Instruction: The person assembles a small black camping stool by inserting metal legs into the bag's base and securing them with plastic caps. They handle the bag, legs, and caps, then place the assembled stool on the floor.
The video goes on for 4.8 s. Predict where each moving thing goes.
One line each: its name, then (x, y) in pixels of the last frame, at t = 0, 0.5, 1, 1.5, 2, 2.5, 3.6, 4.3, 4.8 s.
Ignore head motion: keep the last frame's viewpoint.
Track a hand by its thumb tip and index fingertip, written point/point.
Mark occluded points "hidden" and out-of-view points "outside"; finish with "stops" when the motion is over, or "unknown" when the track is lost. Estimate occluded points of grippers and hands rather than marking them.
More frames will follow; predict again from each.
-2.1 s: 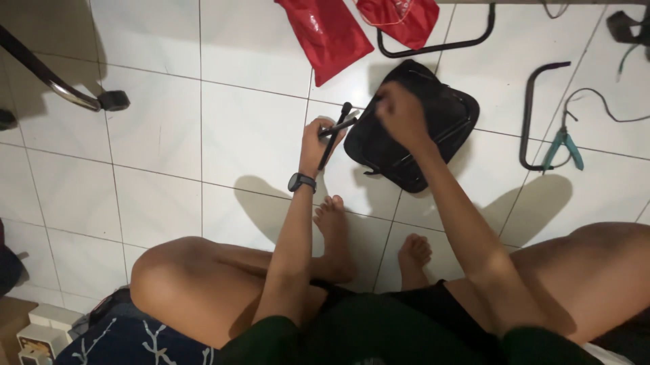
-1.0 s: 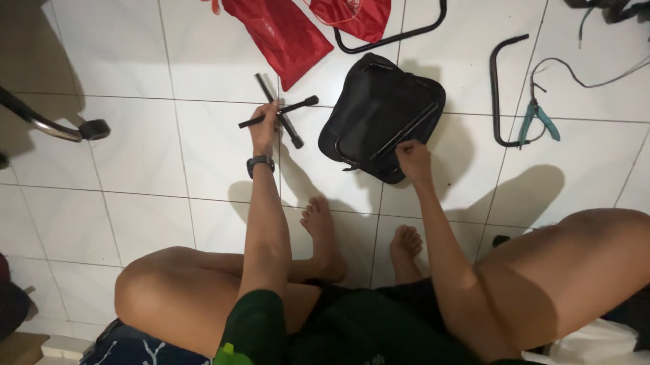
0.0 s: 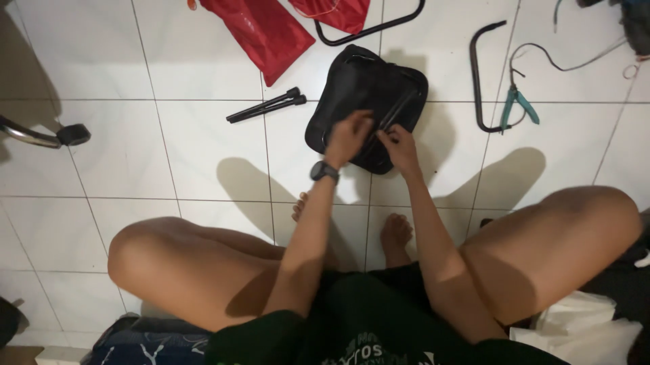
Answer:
black fabric stool seat: (367, 106) (367, 106) (367, 106) (367, 106) (367, 106) (367, 106) (371, 137) (366, 136) (356, 144)
black crossed metal stool legs: (391, 120) (390, 107) (370, 97) (362, 106) (396, 137) (408, 137) (426, 165) (405, 168) (390, 141)
left hand: (363, 121)/(362, 112) (396, 115)/(390, 104) (375, 93)/(376, 85) (368, 103)/(370, 93) (401, 140)/(403, 129) (381, 129)/(388, 121) (365, 115)/(365, 103) (358, 119)/(367, 102) (370, 168)/(390, 126)
right hand: (379, 131)/(384, 135) (410, 132)/(416, 117) (429, 132)/(433, 115) (408, 142)/(415, 125) (403, 143)/(402, 132) (412, 141)/(413, 144) (428, 165)/(424, 160) (407, 163)/(424, 182) (387, 125)/(384, 139)

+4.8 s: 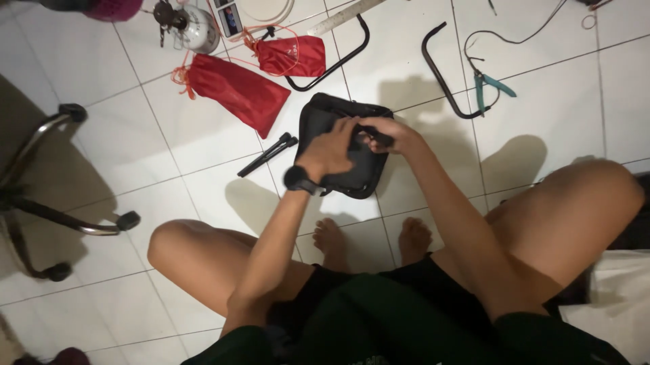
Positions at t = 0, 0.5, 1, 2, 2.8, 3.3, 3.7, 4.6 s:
black fabric stool seat: (345, 147) (353, 158) (354, 156) (355, 158) (339, 145) stops
black crossed metal stool legs: (267, 155) (267, 155) (267, 155) (267, 155) (267, 155) (266, 154) (263, 155) (300, 168)
black crossed metal stool legs: (366, 132) (358, 122) (357, 117) (362, 114) (349, 101) stops
left hand: (349, 154)/(356, 115) (355, 123)/(355, 112) (355, 119)/(356, 113) (361, 114)/(358, 106) (297, 85)/(293, 71) (254, 147)/(257, 144) (263, 162)/(258, 149) (308, 181)/(303, 175)
right hand: (360, 119)/(361, 132) (376, 117)/(370, 127) (378, 121)/(379, 110) (387, 123)/(388, 106) (403, 81)/(404, 75) (388, 77)/(389, 78) (413, 86)/(410, 91) (307, 168)/(305, 160)

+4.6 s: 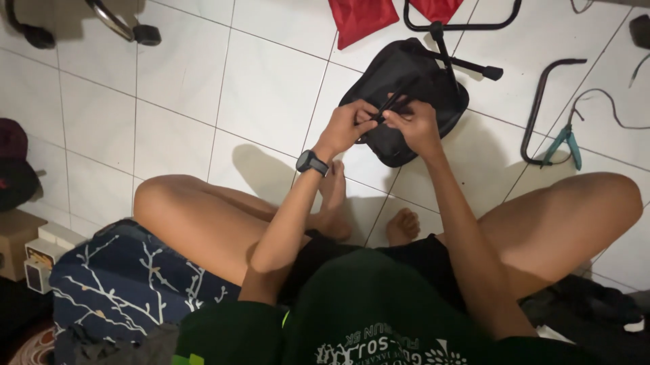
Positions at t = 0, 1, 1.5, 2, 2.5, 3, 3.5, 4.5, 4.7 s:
black crossed metal stool legs: (382, 109) (390, 137) (384, 133) (381, 132) (378, 135) (384, 136) (384, 139) (396, 135) (400, 128)
black plastic leg cap: hidden hidden hidden hidden (395, 133) (409, 141) (407, 148) (429, 148) (435, 140)
left hand: (375, 125)/(373, 114) (365, 150)/(367, 139) (373, 159)/(362, 134) (377, 160)/(360, 133) (378, 162)/(358, 133) (374, 162)/(355, 134) (375, 159)/(353, 130) (375, 151)/(350, 120) (376, 150)/(352, 117)
right hand: (386, 113)/(388, 102) (389, 138)/(395, 130) (373, 136)/(378, 127) (371, 137)/(373, 126) (367, 141)/(366, 136) (366, 143)/(366, 135) (366, 144)/(370, 133) (376, 142)/(377, 136) (380, 140)/(383, 131)

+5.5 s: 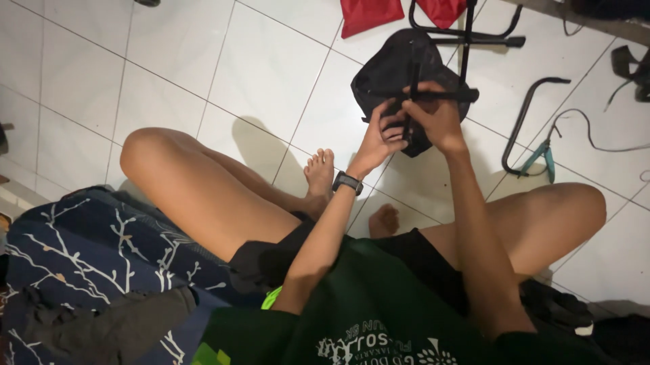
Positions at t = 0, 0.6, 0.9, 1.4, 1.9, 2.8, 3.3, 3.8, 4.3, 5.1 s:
black fabric stool seat: (406, 83) (414, 84) (416, 78) (415, 79) (412, 76) (446, 30) (465, 68) (461, 63) (459, 82) (415, 118)
black crossed metal stool legs: (413, 95) (409, 89) (411, 90) (412, 89) (443, 67) (494, 90) (502, 110) (493, 115) (499, 118) (457, 156)
black crossed metal stool legs: (466, 41) (469, 29) (469, 19) (467, 23) (480, 25) (453, 21) (440, 19) (432, 7) (420, 14) (462, 27)
black plastic leg cap: (470, 95) hidden hidden hidden (501, 65) (543, 68) (541, 90) (536, 97) stops
left hand: (405, 144)/(392, 100) (415, 135)/(409, 109) (419, 140)/(419, 114) (419, 144)/(415, 107) (415, 124)/(378, 99) (488, 112)/(499, 55) (491, 148)/(530, 85) (492, 151)/(534, 92) (412, 32)/(394, 7) (401, 47)/(415, 54)
right hand: (408, 104)/(414, 90) (406, 99)/(406, 85) (410, 102)/(408, 89) (412, 102)/(409, 90) (434, 77)/(433, 67) (498, 94)/(488, 81) (509, 115)/(501, 106) (501, 117)/(493, 107) (494, 123)/(493, 117) (462, 169)/(464, 156)

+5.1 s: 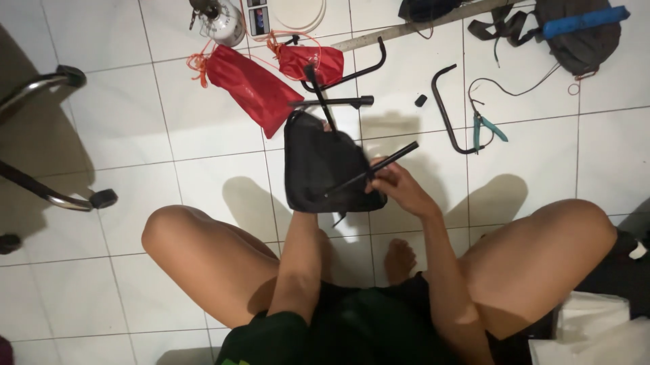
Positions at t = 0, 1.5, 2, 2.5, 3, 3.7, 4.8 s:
black fabric stool seat: (331, 167) (331, 168) (329, 169) (337, 170) (346, 168) (349, 169) (341, 167)
black crossed metal stool legs: (368, 172) (318, 223) stops
black crossed metal stool legs: (323, 100) (305, 131) (302, 129) (319, 128) (344, 120) (350, 122) (340, 125)
black plastic leg cap: (366, 100) (344, 116) stops
left hand: (294, 133)/(312, 131) (261, 133)/(270, 120) (262, 136)/(265, 128) (286, 147)/(275, 130) (304, 140)/(295, 124) (300, 135)/(293, 130) (284, 129)/(282, 121)
right hand: (375, 178)/(373, 169) (344, 179)/(336, 170) (315, 134)/(310, 129) (325, 136)/(316, 127) (335, 134)/(319, 127) (332, 136)/(323, 128) (379, 195)/(382, 180)

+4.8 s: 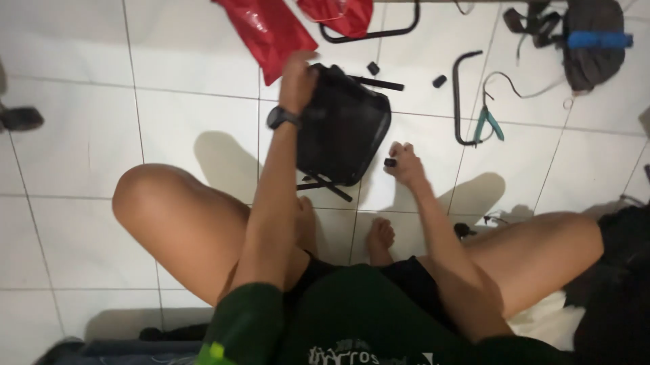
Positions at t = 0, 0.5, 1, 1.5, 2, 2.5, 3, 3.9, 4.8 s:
black fabric stool seat: (341, 127) (327, 126) (327, 126) (327, 126) (327, 126) (327, 126) (327, 126) (319, 111) (333, 91)
black crossed metal stool legs: (324, 184) (324, 184) (324, 184) (324, 184) (324, 184) (309, 179) (299, 182) (298, 162) (326, 151)
black crossed metal stool legs: (355, 80) (364, 84) (371, 88) (365, 88) (340, 79) (340, 79) (340, 79) (335, 65) (344, 39)
black plastic leg cap: (439, 81) (439, 81) (439, 81) (439, 81) (447, 86) (276, 172) (263, 178) (271, 164) (297, 153)
black plastic leg cap: (390, 162) (424, 92) (413, 95) (394, 93) (376, 83) (376, 83) (376, 83) (371, 67) (385, 31)
black plastic leg cap: (373, 68) (373, 68) (373, 68) (373, 68) (373, 68) (373, 68) (373, 68) hidden (350, 159)
left hand: (312, 68)/(312, 57) (400, 95)/(410, 79) (410, 104)/(411, 92) (403, 111)/(409, 88) (275, 166)/(284, 154) (303, 196)/(302, 192) (311, 195)/(301, 185) (306, 166)/(292, 147) (325, 146)/(315, 143)
right hand: (387, 169)/(394, 153) (427, 102)/(429, 82) (421, 105)/(424, 92) (412, 98)/(419, 84) (437, 89)/(441, 82) (279, 176)/(269, 167) (264, 175)/(261, 171) (373, 73)/(366, 62) (345, 166)/(348, 151)

